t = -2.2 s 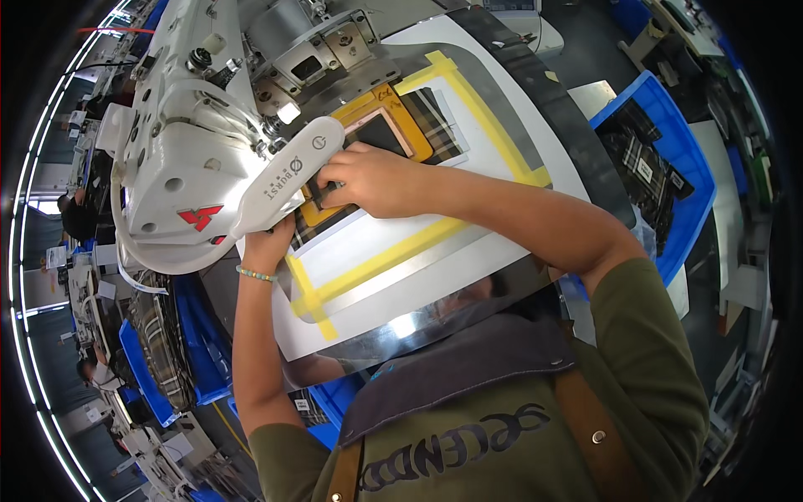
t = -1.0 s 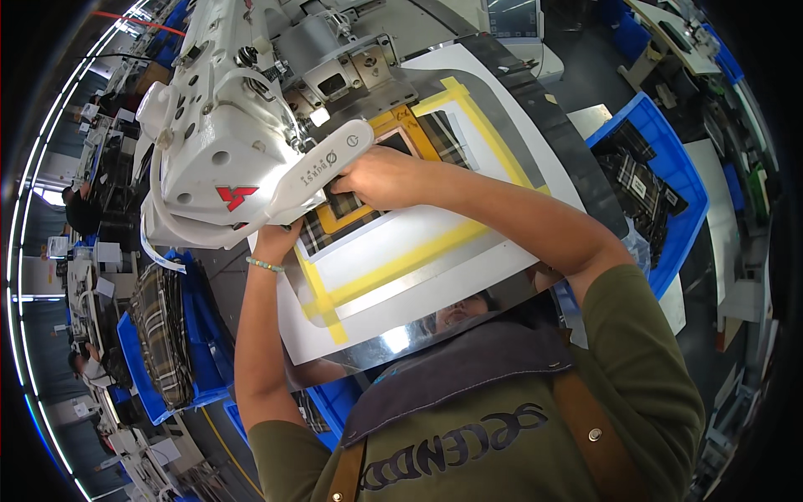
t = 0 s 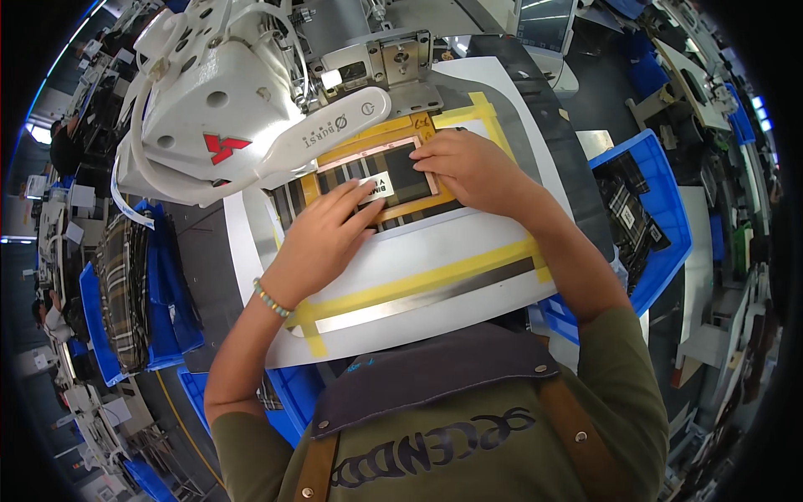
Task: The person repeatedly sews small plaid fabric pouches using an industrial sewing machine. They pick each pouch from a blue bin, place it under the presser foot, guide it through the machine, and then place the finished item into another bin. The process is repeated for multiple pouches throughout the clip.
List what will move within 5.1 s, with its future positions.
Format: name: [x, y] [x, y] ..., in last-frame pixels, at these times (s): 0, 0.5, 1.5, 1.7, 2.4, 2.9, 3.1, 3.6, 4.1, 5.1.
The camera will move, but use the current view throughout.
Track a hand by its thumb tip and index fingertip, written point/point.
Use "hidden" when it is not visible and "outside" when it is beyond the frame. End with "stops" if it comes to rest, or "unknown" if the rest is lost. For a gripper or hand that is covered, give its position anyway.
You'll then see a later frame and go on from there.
plaid fabric pouch with white label: [370, 183] [369, 185] [352, 192] [337, 194] [304, 205] [306, 206] [308, 206] [302, 200] [294, 187] [298, 184]
left hand: [364, 234]/[376, 202] [395, 231]/[396, 186] [380, 226]/[372, 187] [375, 227]/[367, 191] [334, 241]/[332, 215] [326, 242]/[328, 212] [327, 243]/[331, 213] [313, 229]/[327, 206] [307, 204]/[319, 179] [229, 188]/[219, 172]
right hand: [436, 176]/[422, 167] [431, 181]/[414, 164] [402, 187]/[387, 172] [387, 189]/[372, 176] [366, 218]/[349, 206] [364, 240]/[345, 228] [362, 242]/[347, 231] [365, 241]/[340, 221] [360, 222]/[337, 197] [365, 157]/[364, 145]

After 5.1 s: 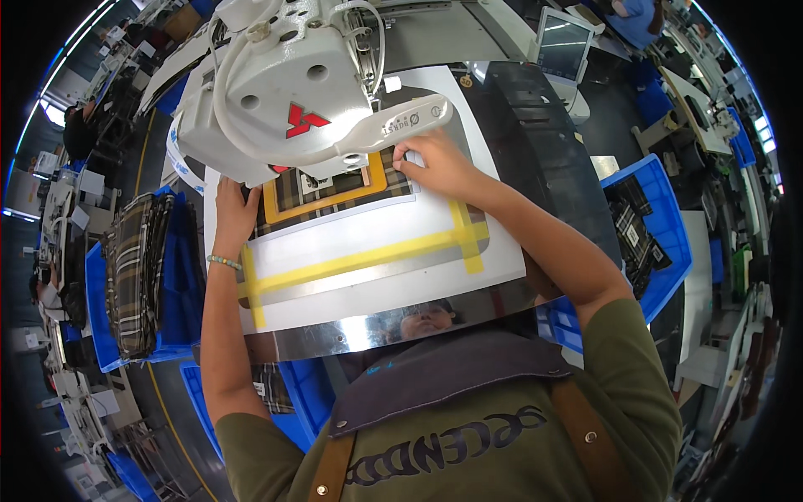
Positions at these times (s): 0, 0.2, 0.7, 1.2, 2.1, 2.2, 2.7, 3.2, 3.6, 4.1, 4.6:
plaid fabric pouch with white label: [326, 188] [327, 188] [388, 166] [404, 184] [270, 391] [272, 388] [264, 384] [249, 390] [266, 359] stops
left hand: [255, 185]/[246, 169] [260, 200]/[250, 183] [321, 203]/[307, 199] [334, 212]/[327, 217] [241, 403]/[248, 402] [250, 399]/[250, 402] [246, 396]/[239, 415] [256, 375]/[242, 390] [191, 347]/[181, 339] [362, 238]/[371, 218] [369, 240]/[374, 226]
right hand: [396, 167]/[396, 156] [404, 180]/[397, 168] [473, 167]/[464, 155] [475, 223]/[454, 203] [465, 270]/[437, 268] [468, 266]/[440, 263] [457, 258]/[436, 252] [420, 219]/[413, 212] [421, 216]/[422, 209] [415, 209]/[417, 204] [415, 205]/[414, 199]

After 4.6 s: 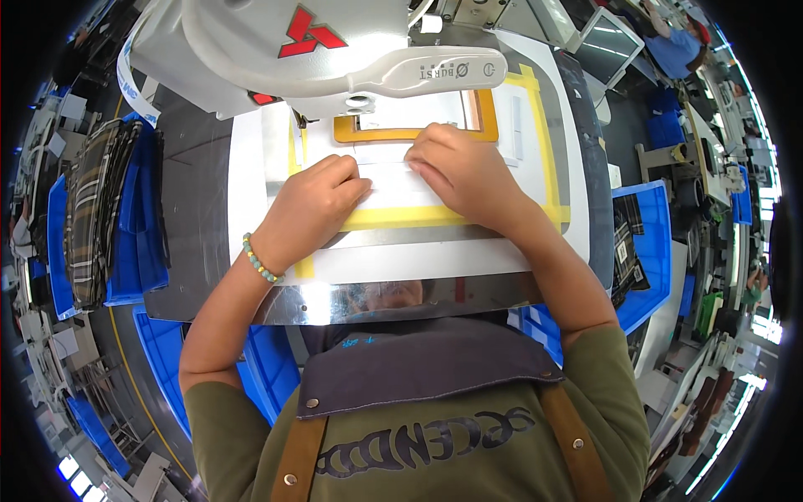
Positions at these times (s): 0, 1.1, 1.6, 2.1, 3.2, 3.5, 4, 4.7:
left hand: [356, 198]/[365, 183] [375, 232]/[379, 165] [344, 190]/[328, 147] [353, 191]/[346, 148] [354, 182]/[345, 143] [354, 186]/[344, 144] [353, 187]/[343, 143] [357, 181]/[343, 134]
right hand: [417, 168]/[418, 161] [402, 120]/[396, 110] [392, 119]/[388, 108] [390, 122]/[382, 128] [396, 113]/[390, 124] [408, 109]/[396, 123] [390, 120]/[381, 130] [386, 123]/[374, 126]

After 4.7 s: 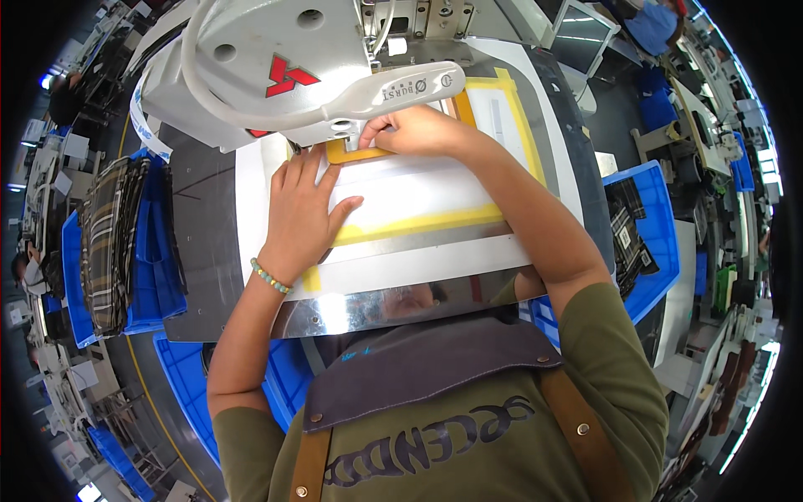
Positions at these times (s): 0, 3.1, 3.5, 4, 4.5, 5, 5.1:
plaid fabric panel: hidden [101, 240] [106, 239] [108, 240] [113, 238] [200, 201] [238, 204]
left hand: [354, 199]/[336, 156] [112, 235]/[112, 235] [127, 241]/[124, 241] [137, 237]/[131, 239] [136, 236]/[130, 237] [212, 246]/[208, 243] [239, 253]/[235, 246]
right hand: [376, 142]/[365, 146] [506, 105]/[498, 110] [492, 122]/[482, 126] [458, 166]/[442, 168] [461, 173]/[446, 175] [393, 203]/[376, 202] [369, 216]/[352, 208]

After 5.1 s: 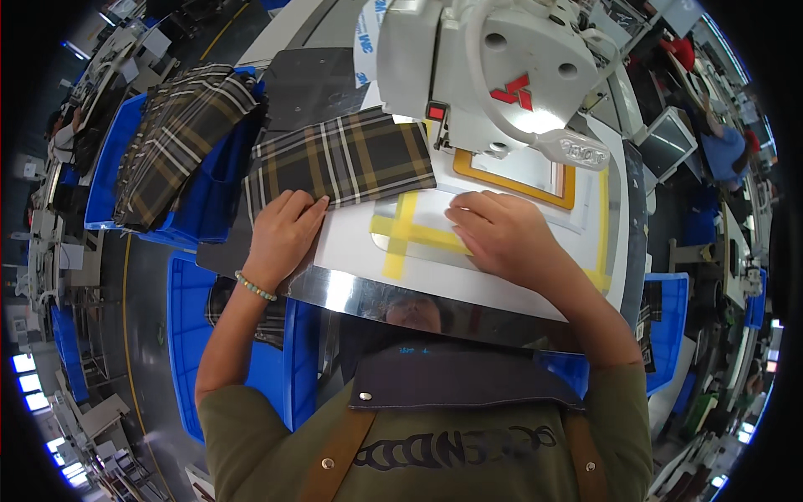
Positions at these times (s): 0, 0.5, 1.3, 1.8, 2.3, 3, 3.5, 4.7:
plaid fabric panel: [339, 163] [338, 169] [434, 168] [506, 169] [514, 169] [500, 173] stops
left hand: [318, 210]/[319, 201] [309, 224]/[314, 213] [337, 208]/[356, 188] [416, 189]/[427, 179] [393, 191]/[417, 178] [404, 205]/[417, 175] [403, 209]/[415, 175] [523, 421]/[553, 397]
right hand: [467, 230]/[457, 217] [425, 209]/[416, 192] [523, 218]/[525, 219] [570, 233]/[569, 221] [576, 244]/[574, 227] [572, 252]/[573, 225] [572, 252]/[575, 222] [640, 329]/[646, 325]

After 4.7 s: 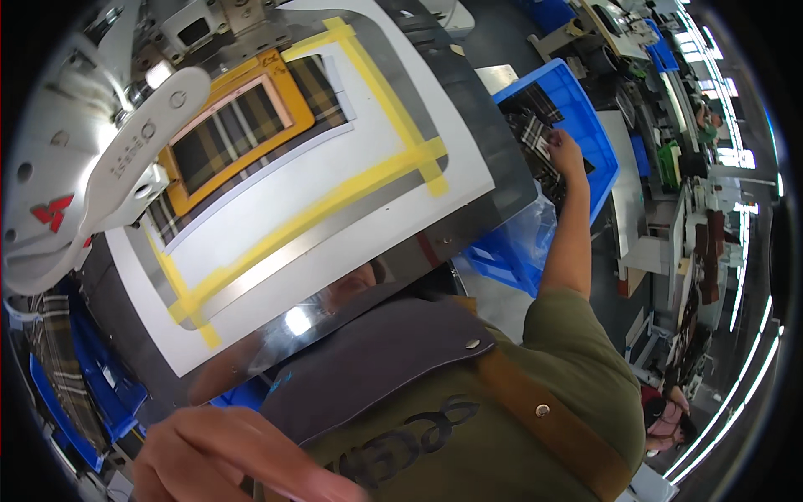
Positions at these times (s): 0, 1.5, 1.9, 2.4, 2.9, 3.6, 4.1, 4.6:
plaid fabric panel: [235, 136] [235, 136] [238, 156] [247, 129] [248, 125] [248, 117] [243, 156] [237, 186]
small plaid pocket piece with white label: [537, 138] [214, 160] [211, 159] [233, 126] [235, 121] [236, 114] [227, 168] [236, 186]
left hand: outside [178, 237]/[171, 196] [184, 199]/[185, 175] [164, 194]/[163, 179] [164, 194]/[159, 171] [165, 181]/[157, 157] [154, 200]/[150, 182] [154, 237]/[155, 225]
right hand: [549, 142]/[552, 135] [232, 122]/[222, 121] [229, 163]/[205, 173] [226, 181]/[202, 190] [223, 179]/[200, 187] [220, 159]/[201, 168] [218, 169]/[199, 178] [256, 164]/[238, 167]

